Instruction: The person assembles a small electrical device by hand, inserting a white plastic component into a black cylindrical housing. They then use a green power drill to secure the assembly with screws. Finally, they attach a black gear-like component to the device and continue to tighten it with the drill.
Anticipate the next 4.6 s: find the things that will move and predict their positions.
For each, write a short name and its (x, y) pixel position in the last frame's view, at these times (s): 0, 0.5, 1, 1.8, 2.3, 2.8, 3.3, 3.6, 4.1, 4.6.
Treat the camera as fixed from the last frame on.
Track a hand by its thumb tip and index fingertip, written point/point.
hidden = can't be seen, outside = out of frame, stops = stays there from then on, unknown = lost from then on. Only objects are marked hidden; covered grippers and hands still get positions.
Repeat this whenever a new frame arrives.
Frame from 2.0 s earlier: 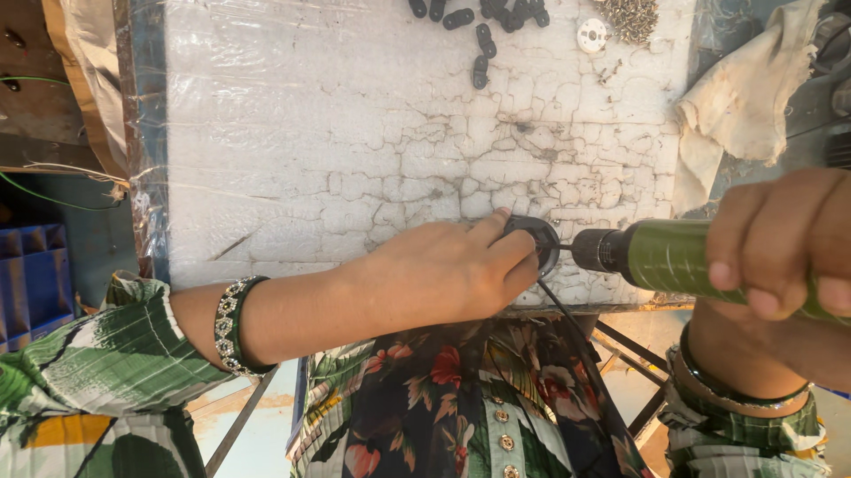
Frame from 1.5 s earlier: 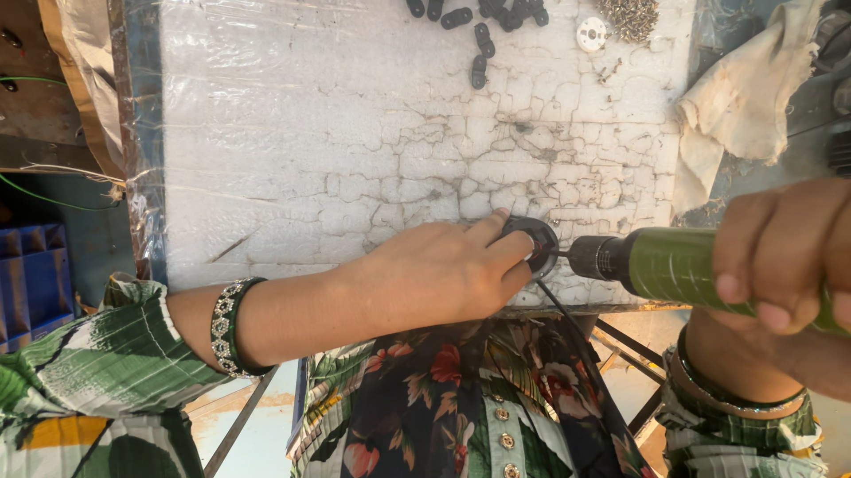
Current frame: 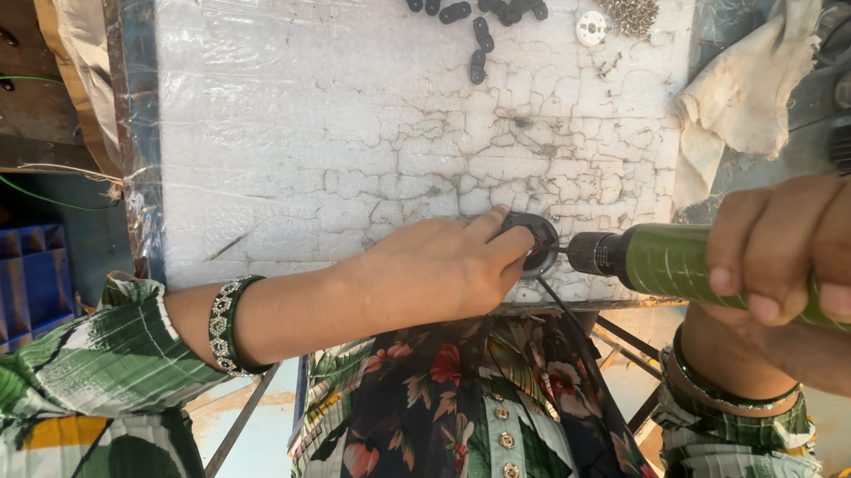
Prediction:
green power drill: (702, 266) (691, 267) (682, 271) (755, 257) (784, 274) (808, 287) outside outside (841, 221) (826, 223)
left hand: (506, 274)/(496, 254) (499, 277)/(480, 266) (503, 277)/(492, 262) (495, 270)/(491, 259) (498, 257)/(524, 234) (556, 209)/(550, 200) (553, 198)/(554, 192) (576, 197)/(567, 188) (593, 198)/(580, 195) (592, 200)/(582, 198)
right hand: outside/(846, 315) (705, 309)/(785, 292) (733, 334)/(751, 268) outside outside outside outside outside outside outside

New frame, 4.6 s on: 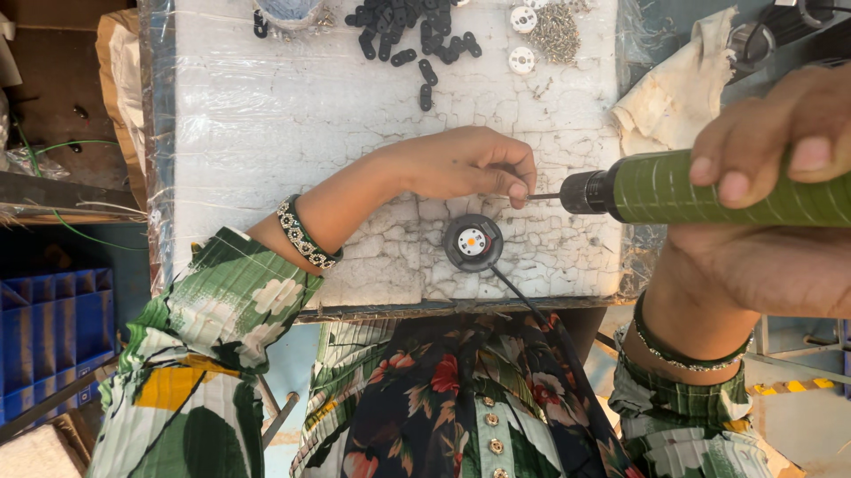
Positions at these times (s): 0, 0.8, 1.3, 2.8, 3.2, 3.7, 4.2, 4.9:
green power drill: (705, 186) (725, 203) (733, 276) (683, 255) (693, 248) (690, 296) (698, 291) (683, 290)
black cylindrical housing with cable: (472, 242) (485, 237) (515, 240) (517, 249) (511, 247) (513, 248) stops
left hand: (526, 198)/(522, 199) (495, 282)/(497, 191) (484, 260)/(550, 209) (498, 287)/(533, 212) (498, 286)/(534, 215) (491, 276)/(538, 230) (490, 275)/(539, 232) (499, 265)/(539, 225)
right hand: outside/(809, 181) outside outside/(813, 295) (838, 348)/(718, 208) outside/(730, 193) outside/(815, 267) outside/(792, 248) (848, 465)/(711, 254)

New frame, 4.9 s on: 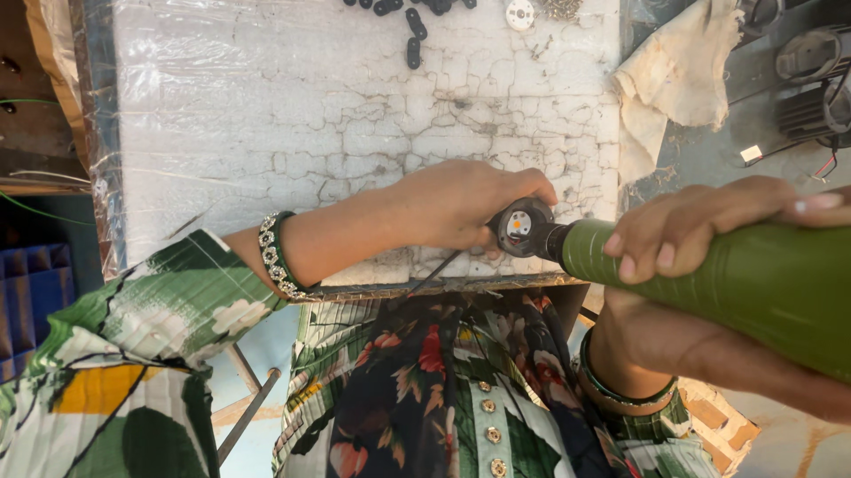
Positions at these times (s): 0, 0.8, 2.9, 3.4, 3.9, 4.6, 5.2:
green power drill: (705, 272) (721, 231) hidden hidden hidden hidden hidden
black cylindrical housing with cable: (523, 227) (519, 221) (536, 207) (540, 203) (538, 167) (558, 173) (513, 199)
left hand: (502, 247)/(545, 204) (496, 250)/(541, 200) (518, 252)/(568, 171) (530, 249)/(564, 165) (530, 213)/(571, 140) (540, 232)/(581, 180) (531, 168)/(529, 152)
right hand: outside/(736, 236) outside/(760, 181) unknown

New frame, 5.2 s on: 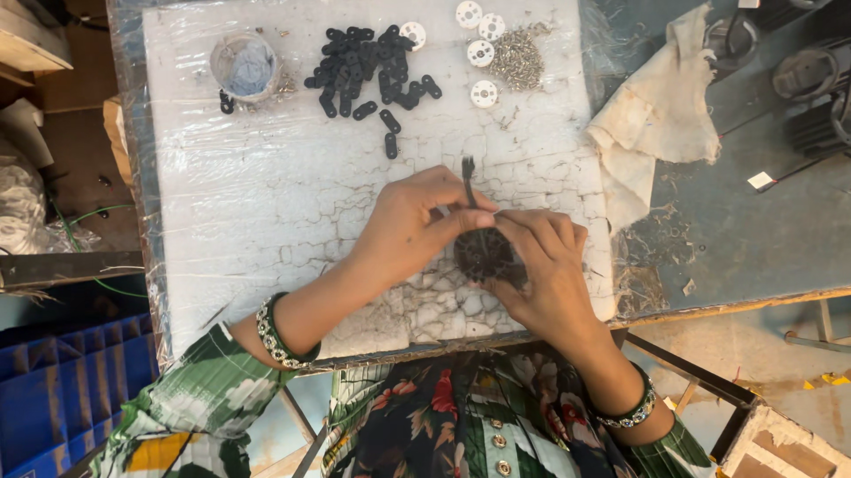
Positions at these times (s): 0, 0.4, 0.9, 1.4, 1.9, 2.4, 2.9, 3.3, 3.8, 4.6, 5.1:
black cylindrical housing with cable: (485, 252) (484, 252) (490, 254) (495, 254) (500, 257) (501, 258) (502, 254) (502, 255) (495, 255) stops
left hand: (491, 226)/(491, 209) (484, 212)/(478, 208) (493, 215)/(487, 211) (496, 238)/(483, 220) (493, 245)/(480, 224) (487, 248)/(485, 235) (485, 267)/(479, 253) (494, 263)/(488, 230) (486, 217)/(480, 186) (399, 149)/(388, 138) (395, 159)/(391, 145)
right hand: (490, 286)/(494, 222) (468, 289)/(499, 215) (475, 286)/(496, 223) (476, 285)/(511, 217) (474, 286)/(512, 221) (473, 284)/(510, 219) (474, 285)/(514, 211) (474, 285)/(522, 212) (474, 286)/(502, 216) (475, 284)/(496, 221) (475, 285)/(496, 222)

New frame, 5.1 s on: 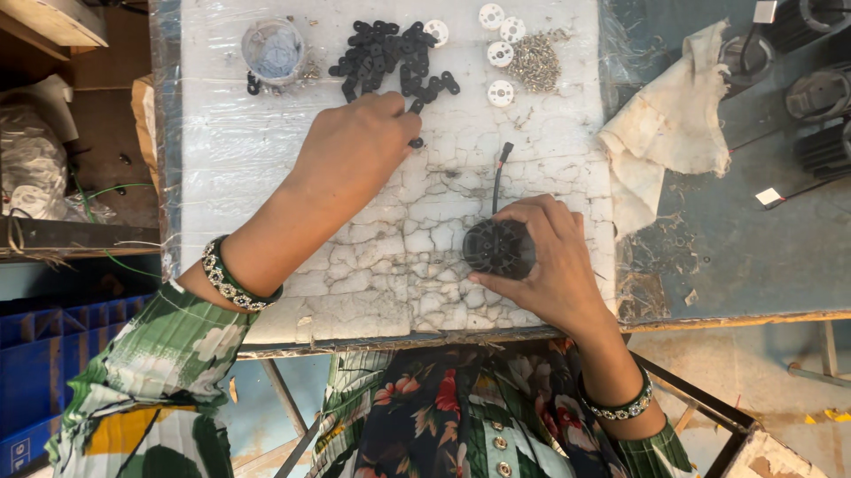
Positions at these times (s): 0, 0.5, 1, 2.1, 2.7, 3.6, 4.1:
green power drill: hidden hidden hidden hidden hidden (774, 138) (698, 84)
black cylindrical housing with cable: (497, 250) (504, 248) (502, 250) (503, 250) (492, 317) (491, 250) (485, 243)
left hand: (405, 151)/(402, 136) (483, 253)/(486, 230) (471, 246)/(483, 241) (478, 294)/(493, 250) (492, 356)/(503, 320) (483, 289)/(497, 253) (477, 280)/(488, 246)
right hand: (477, 280)/(501, 218) (476, 277)/(504, 211) (474, 279)/(501, 215) (496, 288)/(499, 216) outside outside/(847, 46) outside/(745, 18)

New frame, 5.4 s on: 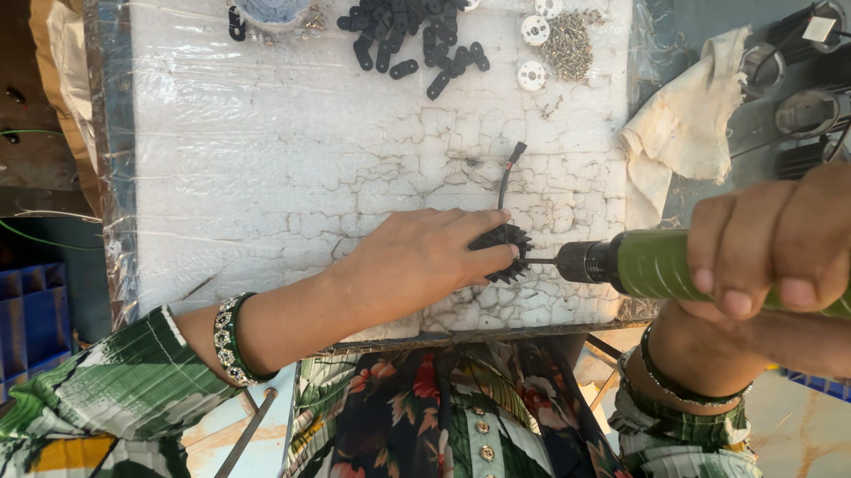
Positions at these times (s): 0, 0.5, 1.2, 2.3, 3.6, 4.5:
green power drill: (691, 264) (685, 269) (685, 270) (693, 286) (707, 281) (715, 295)
left hand: (465, 276)/(506, 255) (467, 271)/(507, 254) (484, 280)/(505, 250) (501, 292)/(503, 253) (502, 267)/(500, 254) (482, 265)/(506, 251)
right hand: (798, 303)/(809, 302) (770, 313)/(813, 312) (850, 300)/(833, 320) (839, 350)/(815, 364) (778, 321)/(781, 336) (820, 348)/(830, 373)

